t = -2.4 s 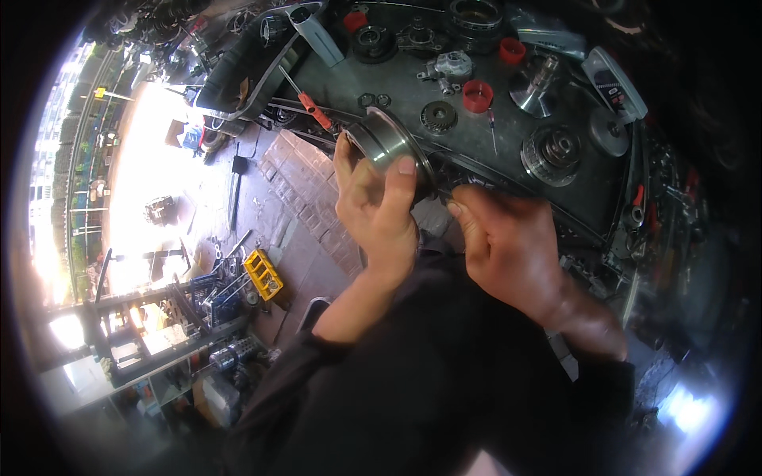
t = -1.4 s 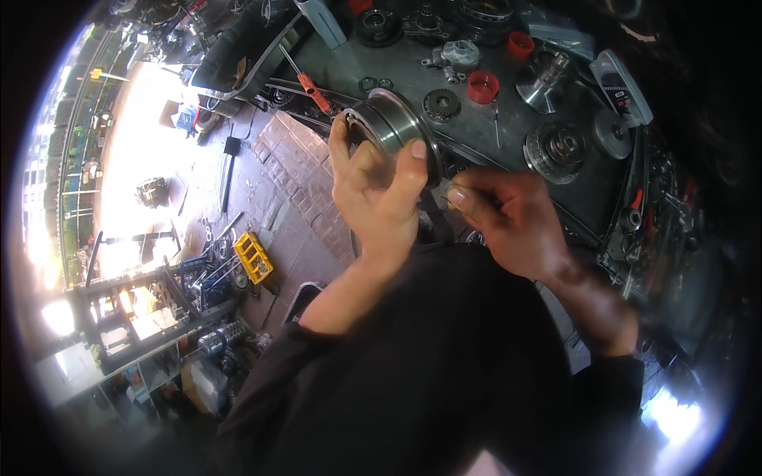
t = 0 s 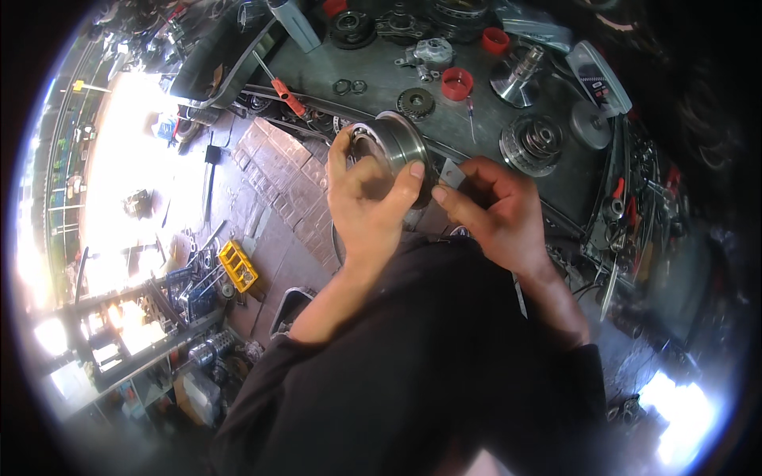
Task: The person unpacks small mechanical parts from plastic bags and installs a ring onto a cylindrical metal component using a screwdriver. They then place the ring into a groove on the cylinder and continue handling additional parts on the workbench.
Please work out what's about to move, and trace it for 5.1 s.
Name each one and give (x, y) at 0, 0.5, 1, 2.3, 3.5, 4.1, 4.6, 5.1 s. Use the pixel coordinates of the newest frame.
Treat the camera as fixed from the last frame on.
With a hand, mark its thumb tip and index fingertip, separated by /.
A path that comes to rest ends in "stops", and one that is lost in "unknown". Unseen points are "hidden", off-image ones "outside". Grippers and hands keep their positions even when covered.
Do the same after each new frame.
cylindrical steel piston: (391, 155) (410, 163) (420, 173) (414, 140) (426, 169) (451, 160) (438, 168) (432, 173)
small flat blade: (451, 175) (465, 164) (516, 129) (653, 214) hidden hidden hidden hidden
thin seal ring: hidden (440, 175) (463, 143) (634, 201) hidden (588, 161) (588, 161) hidden
left hand: (418, 171)/(393, 184) (433, 188)/(405, 191) (437, 214)/(420, 191) (364, 160)/(403, 126) (395, 170)/(415, 159) (419, 158)/(443, 153) (411, 165)/(430, 159) (405, 177)/(408, 158)
right hand: (437, 195)/(447, 183) (454, 182)/(460, 180) (503, 147)/(506, 159) (638, 214)/(637, 216) (622, 206)/(622, 206) (609, 210)/(610, 212) (608, 211)/(608, 211) (614, 204)/(610, 205)

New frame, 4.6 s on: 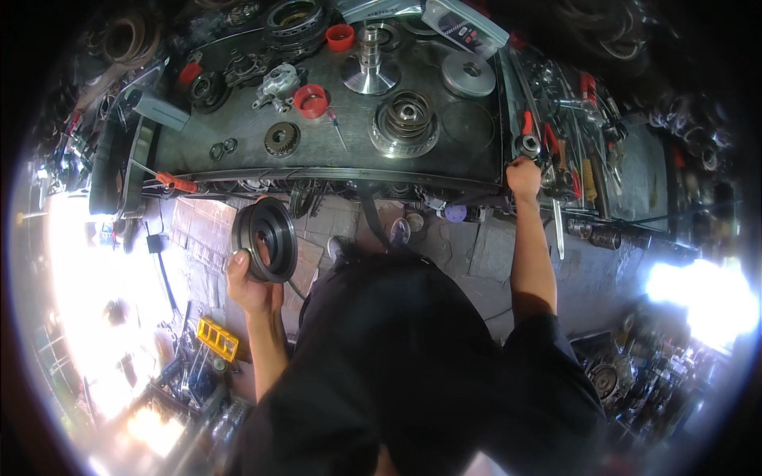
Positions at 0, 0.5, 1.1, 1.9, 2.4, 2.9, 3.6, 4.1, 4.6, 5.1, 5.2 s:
cylindrical steel piston: (265, 240) (264, 247) (252, 283) (208, 337) (211, 358) (212, 351) (214, 345) (217, 346) (214, 344) (211, 335) (208, 336)
small clear-handled screwdriver: (336, 127) (336, 127) (336, 127) (322, 145) (312, 160) (314, 199) (316, 213) (318, 224) (325, 232) (326, 245) (320, 241)
left hand: (237, 254)/(257, 236) (241, 265)/(242, 241) (232, 325)/(256, 262) (216, 384)/(225, 323) (234, 406)/(218, 361) (234, 402)/(219, 357) (232, 396)/(221, 347) (235, 392)/(220, 350) (238, 389)/(211, 353) (236, 371)/(206, 347) (233, 372)/(204, 346)
right hand: (513, 164)/(515, 163) (503, 165)/(500, 166) (275, 250)/(260, 239) (307, 146)/(310, 139) (272, 172)/(269, 174) (210, 284)/(197, 260) (210, 292)/(202, 267) (209, 305)/(204, 277) (212, 310)/(207, 287) (211, 322)/(206, 298) (209, 323)/(205, 297)

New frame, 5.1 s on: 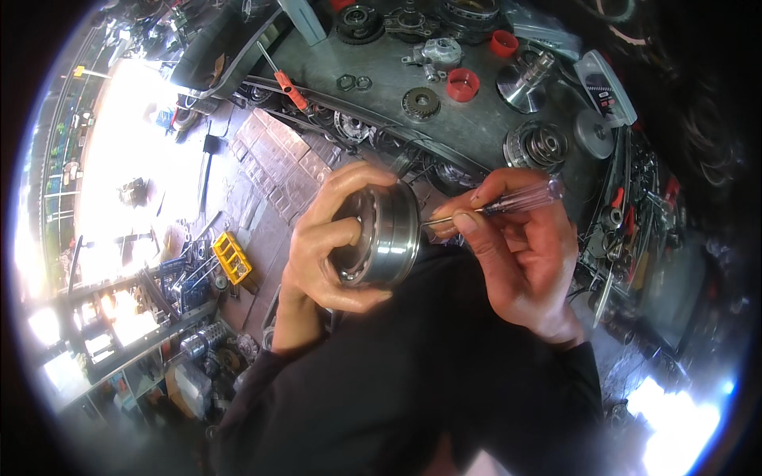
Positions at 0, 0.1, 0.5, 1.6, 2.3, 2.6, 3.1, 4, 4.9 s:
cylindrical steel piston: (376, 234) (373, 233) (366, 215) (362, 204) (367, 207) (367, 197) (384, 210) (477, 212) (509, 209)
thin dark O-ring: hidden hidden hidden hidden (389, 201) (390, 198) (415, 209) (517, 207) (593, 167)
small clear-handled screwdriver: (498, 206) (494, 200) (475, 236) (467, 203) (442, 205) (432, 206) (446, 170) (552, 199) (614, 183)
left hand: (384, 288)/(361, 245) (383, 288)/(360, 244) (379, 268)/(353, 229) (378, 257)/(373, 208) (393, 263)/(381, 211) (398, 256)/(385, 201) (407, 273)/(408, 203) (482, 280)/(491, 214) (508, 242)/(487, 186)
right hand: (461, 214)/(478, 185) (459, 213)/(475, 185) (430, 248)/(446, 219) (439, 213)/(457, 181) (440, 207)/(445, 191) (435, 206)/(433, 196) (460, 162)/(453, 158) (519, 207)/(508, 215) (611, 176)/(611, 183)

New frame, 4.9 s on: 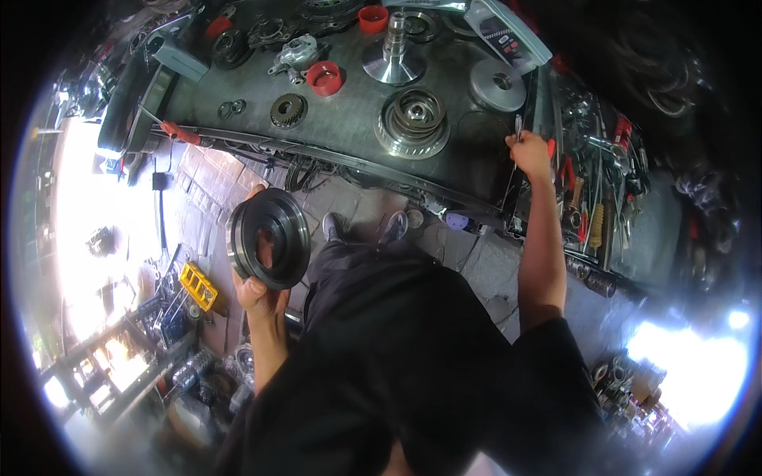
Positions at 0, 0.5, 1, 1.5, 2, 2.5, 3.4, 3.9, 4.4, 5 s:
cylindrical steel piston: (269, 238) (238, 263) (136, 298) (96, 304) (82, 281) (78, 263) stops
orange air blow gun: (177, 132) (177, 132) (177, 132) (180, 144) (155, 178) (137, 254) (129, 254) (135, 254) (138, 267) (141, 250)
left hand: (252, 280)/(252, 217) (237, 303)/(230, 244) (145, 317)/(142, 296) (97, 310)/(97, 296) (81, 283)/(82, 273) (81, 268)/(82, 263) (85, 271)/(85, 266) (88, 274)/(86, 270) (81, 266)/(83, 258) (80, 265)/(81, 263)
right hand: (508, 136)/(512, 143) (490, 160)/(498, 155) (394, 191)/(401, 202) (131, 207)/(134, 189) (81, 230)/(84, 219) (96, 282)/(95, 275) (89, 282)/(89, 278) (92, 285)/(93, 275) (95, 292)/(99, 282) (97, 281)/(100, 269)

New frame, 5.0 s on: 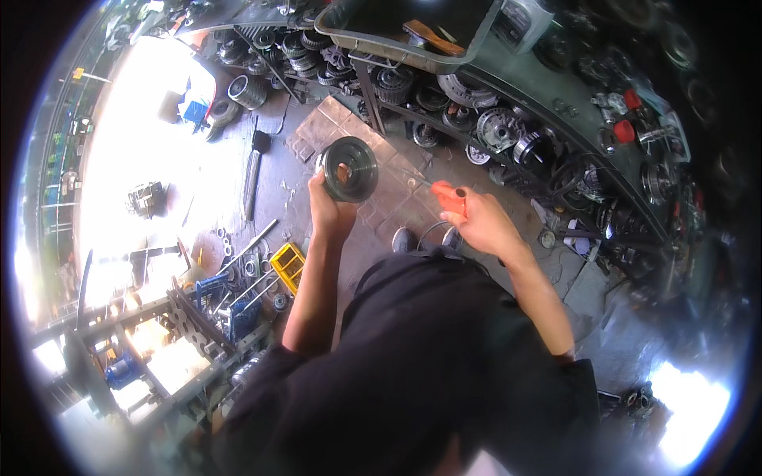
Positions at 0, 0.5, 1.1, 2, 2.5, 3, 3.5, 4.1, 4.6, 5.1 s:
cylindrical steel piston: (349, 169) (355, 185) (374, 143) (486, 127) (453, 88) (503, 63) (619, 100) (686, 136) (650, 135) (634, 122)
orange air blow gun: (448, 198) (455, 208) (476, 183) (530, 175) (532, 110) (543, 78) (557, 96) (551, 98) stops
left hand: (350, 166)/(355, 162) (347, 189)/(359, 178) (345, 139)/(366, 121) (453, 115)/(466, 110) (441, 72)/(436, 77) (491, 43)/(496, 53) (601, 74)/(613, 83) (680, 117)/(680, 118) (652, 123)/(646, 119) (628, 104)/(629, 102)
right hand: (447, 217)/(456, 195) (457, 237)/(457, 221) (498, 205)/(494, 188) (567, 187)/(560, 173) (555, 93)/(555, 90) (555, 56)/(562, 57) (604, 102)/(605, 101) (679, 162)/(666, 160) (666, 143)/(660, 138) (649, 123)/(646, 119)

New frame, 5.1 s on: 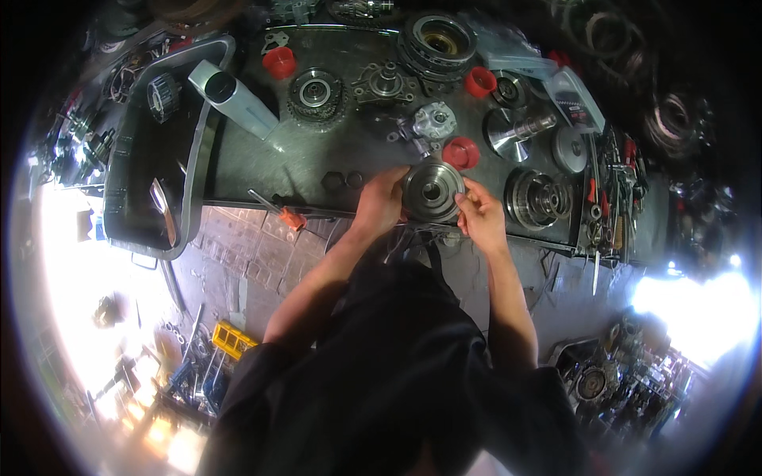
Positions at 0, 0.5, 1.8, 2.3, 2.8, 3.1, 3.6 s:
cylindrical steel piston: (432, 193) (436, 183) (490, 170) (490, 170) hidden hidden hidden
clear plastic parts bag: (506, 42) (506, 42) (506, 42) (531, 43) (561, 101) (520, 141) (498, 185)
left hand: (398, 185)/(408, 172) (398, 179)/(410, 165) (480, 178)/(461, 160) (500, 174)/(485, 153) (589, 146)/(574, 138) (559, 154)/(541, 134) (545, 192)/(532, 172)
right hand: (457, 194)/(457, 180) (457, 185)/(458, 174) (538, 38)/(544, 28) (564, 43)/(559, 41) (629, 158)/(626, 154) (600, 205)/(599, 193) (610, 231)/(623, 200)

